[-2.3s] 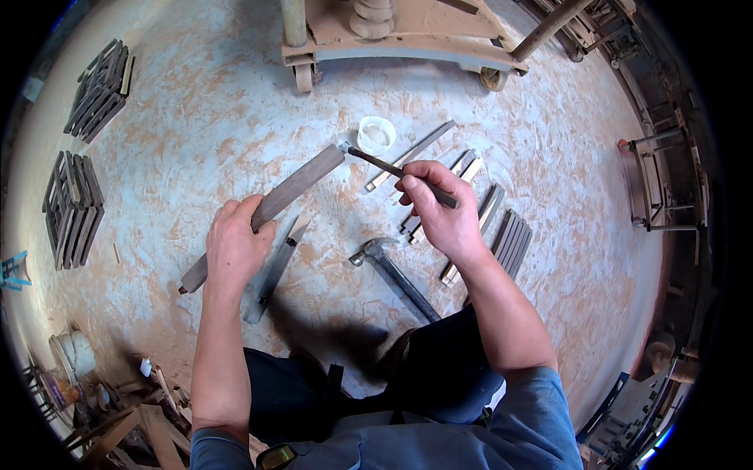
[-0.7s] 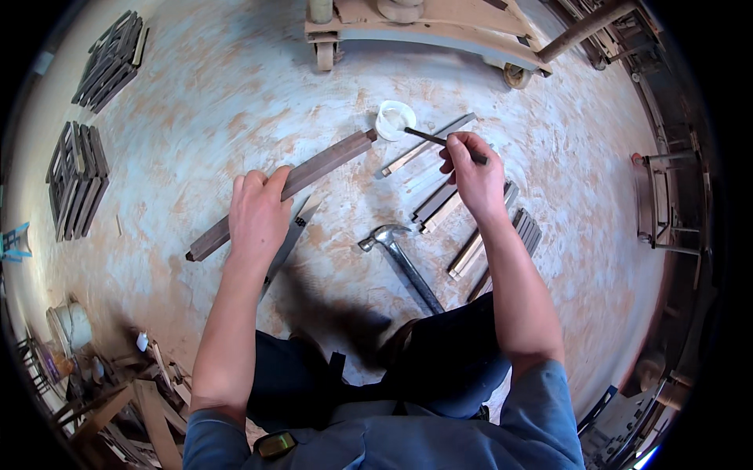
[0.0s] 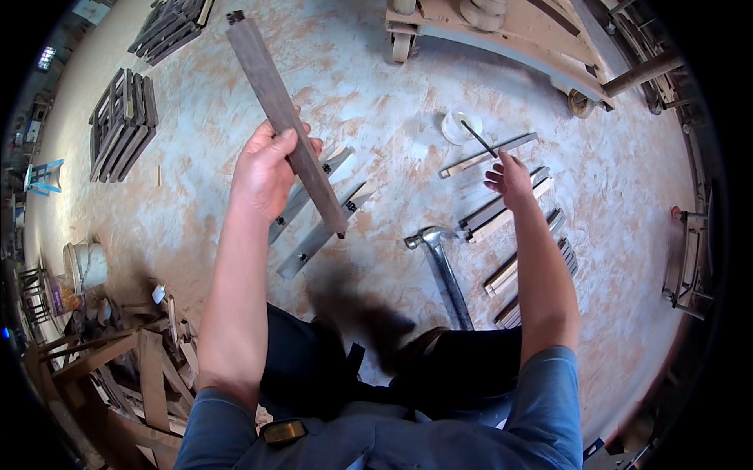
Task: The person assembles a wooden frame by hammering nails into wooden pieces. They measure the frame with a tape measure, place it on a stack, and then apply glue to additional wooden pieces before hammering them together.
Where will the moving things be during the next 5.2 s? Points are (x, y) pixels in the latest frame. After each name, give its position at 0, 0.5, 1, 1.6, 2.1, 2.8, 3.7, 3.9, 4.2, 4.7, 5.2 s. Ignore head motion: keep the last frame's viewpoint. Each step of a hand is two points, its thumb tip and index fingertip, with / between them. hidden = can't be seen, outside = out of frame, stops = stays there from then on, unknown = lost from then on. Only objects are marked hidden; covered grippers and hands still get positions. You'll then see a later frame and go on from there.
dark wooden bar with tenons: (286, 123) (282, 144) (301, 169) (306, 173) (315, 176) (325, 192) (332, 191) (331, 204) hidden hidden hidden
claw hammer: (446, 274) (446, 274) (444, 265) (447, 264) (452, 261) (484, 181) (415, 225) (387, 225) (397, 223) (396, 219) (397, 226)
left hand: (292, 128)/(299, 112) (298, 158)/(301, 138) (308, 174)/(299, 161) (311, 175)/(304, 163) (324, 183)/(316, 168) (350, 204)/(340, 193) (357, 202)/(350, 194) (346, 206)/(343, 192) (349, 210)/(348, 199) (348, 205)/(348, 197) (347, 207)/(344, 191)
right hand: (500, 149)/(498, 155) (459, 304)/(465, 283) (450, 308)/(461, 292) (456, 308)/(465, 296) (463, 301)/(472, 292) (499, 256)/(506, 225) (445, 277)/(480, 260) (438, 271)/(470, 254) (442, 269)/(473, 251) (446, 269)/(479, 248) (443, 264)/(474, 244)

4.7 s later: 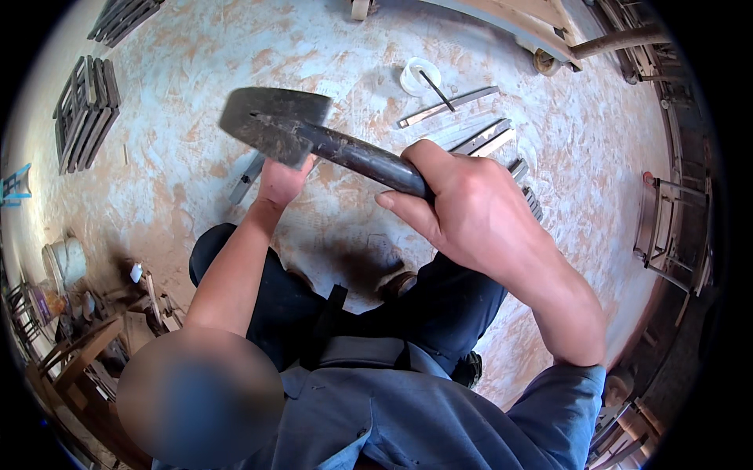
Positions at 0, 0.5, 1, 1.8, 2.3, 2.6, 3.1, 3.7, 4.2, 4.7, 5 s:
dark wooden bar with tenons: hidden hidden (296, 153) (299, 133) (287, 131) stops
claw hammer: (341, 150) (349, 157) (363, 163) (443, 222) (448, 228) stops
dark wooden slat with pale patch: (505, 232) (505, 232) (505, 232) (505, 232) (505, 232) (505, 232) (505, 232) (505, 232) (503, 229) (499, 228) (512, 212)
left hand: (310, 156)/(309, 148) (309, 158)/(306, 143) (314, 154)/(312, 148) (297, 129)/(291, 117) (286, 138)/(264, 122) (299, 183)/(284, 162) (312, 186)/(305, 163) (327, 188)/(321, 166) (335, 192)/(331, 168) (339, 195)/(336, 169) (359, 195)/(360, 168)
right hand: (396, 200)/(428, 181) (395, 198)/(424, 179) (396, 198)/(429, 179) (410, 240)/(421, 232) (453, 237)/(465, 234) (475, 245)/(487, 246) (481, 241)/(492, 240) (472, 237)/(487, 228) (492, 244)/(498, 242) (492, 239)/(488, 238) (501, 225)/(499, 224)

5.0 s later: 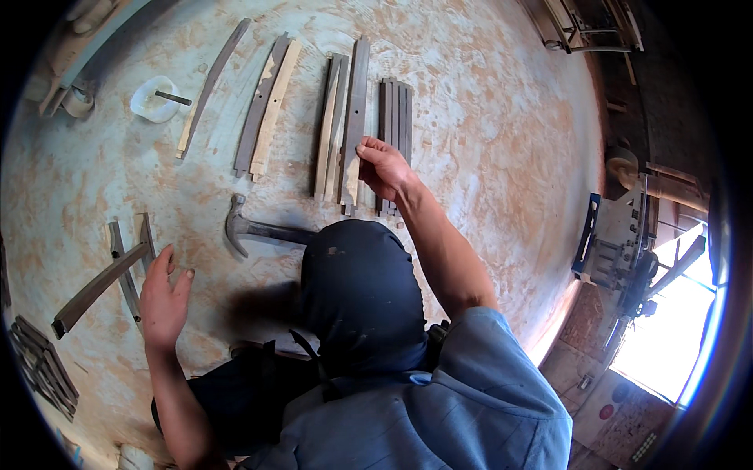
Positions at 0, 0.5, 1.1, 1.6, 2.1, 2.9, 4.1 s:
thin glue brush: (173, 98) (173, 98) (173, 98) (173, 98) (173, 98) (173, 98) (167, 80)
dark wooden slat with pale patch: (354, 125) (173, 174) (147, 242) (174, 234) (219, 230) (297, 128) (251, 182)
dark wooden slat with hole: (387, 135) (387, 135) (386, 145) (377, 143) (374, 142) (234, 145) (69, 410)
left hand: (184, 274)/(168, 248) (195, 255)/(184, 213) (181, 254)/(180, 247) (201, 259)/(198, 253) (228, 251)/(228, 255) (280, 201)/(270, 163) (79, 439)/(64, 414)
right hand: (358, 147)/(355, 148) (237, 214)/(218, 206) (387, 182)/(399, 172) (373, 196)/(373, 184) (365, 190)/(368, 178) (308, 221)/(297, 206) (163, 79)/(167, 77)

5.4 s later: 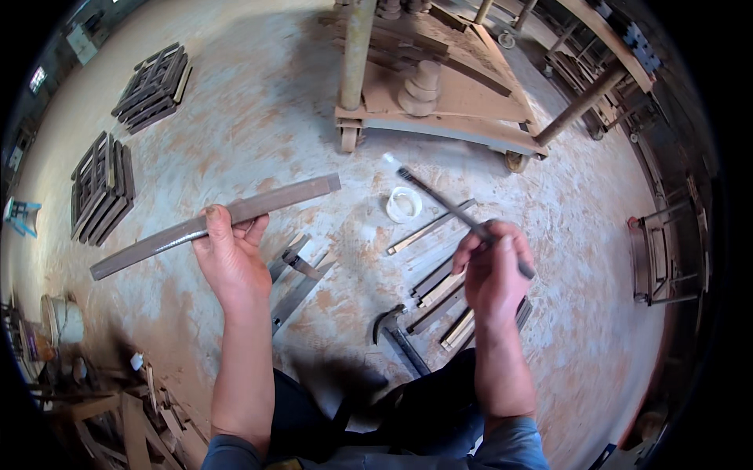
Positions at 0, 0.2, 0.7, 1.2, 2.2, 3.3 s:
thin glue brush: (461, 215) (437, 240) (405, 252) (434, 241) (430, 250) (467, 232)
dark wooden slat with hole: (221, 217) (232, 218) (228, 220) (229, 224) (242, 248) (130, 233)
left hand: (209, 207)/(221, 207) (219, 206)/(235, 204) (216, 207)/(231, 204) (252, 220)/(238, 195) (272, 266)/(250, 234) (174, 231)/(165, 215)
right hand: (500, 236)/(487, 224) (458, 264)/(453, 249) (415, 275)/(412, 259) (444, 265)/(442, 246) (438, 267)/(430, 255) (475, 237)/(464, 229)

